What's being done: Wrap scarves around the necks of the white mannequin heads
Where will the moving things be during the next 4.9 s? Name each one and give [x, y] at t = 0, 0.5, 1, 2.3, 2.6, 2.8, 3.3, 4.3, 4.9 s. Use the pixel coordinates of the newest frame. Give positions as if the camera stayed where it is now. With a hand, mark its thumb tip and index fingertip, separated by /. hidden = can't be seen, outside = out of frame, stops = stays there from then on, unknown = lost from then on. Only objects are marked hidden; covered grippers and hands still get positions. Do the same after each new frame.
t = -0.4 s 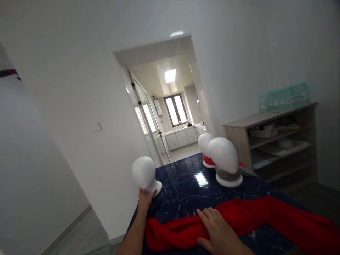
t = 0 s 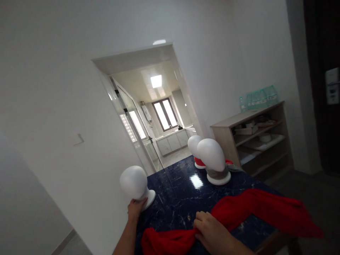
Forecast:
red scarf: [226, 212] [230, 215] [225, 217] [225, 251] [230, 246] [230, 248] [224, 227] [215, 203] [208, 210]
white mannequin head: [135, 185] [137, 185] hidden [177, 212] stops
right hand: [199, 236]/[196, 235] [198, 238]/[194, 234] [218, 196]/[217, 200] [215, 224]/[209, 220] [232, 214]/[223, 212] [235, 214]/[224, 209] [248, 189]/[238, 191] [199, 184]/[194, 175] [197, 200]/[189, 185]

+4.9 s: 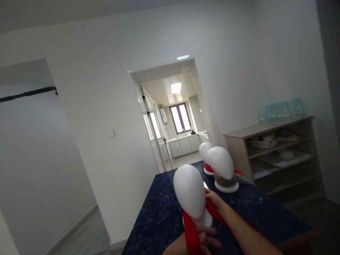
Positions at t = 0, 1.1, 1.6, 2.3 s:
red scarf: [211, 210] [199, 224] [207, 224] [194, 225]
right hand: [202, 199]/[196, 185] [206, 237]/[202, 227] [221, 219]/[218, 221] [201, 229]/[202, 225]

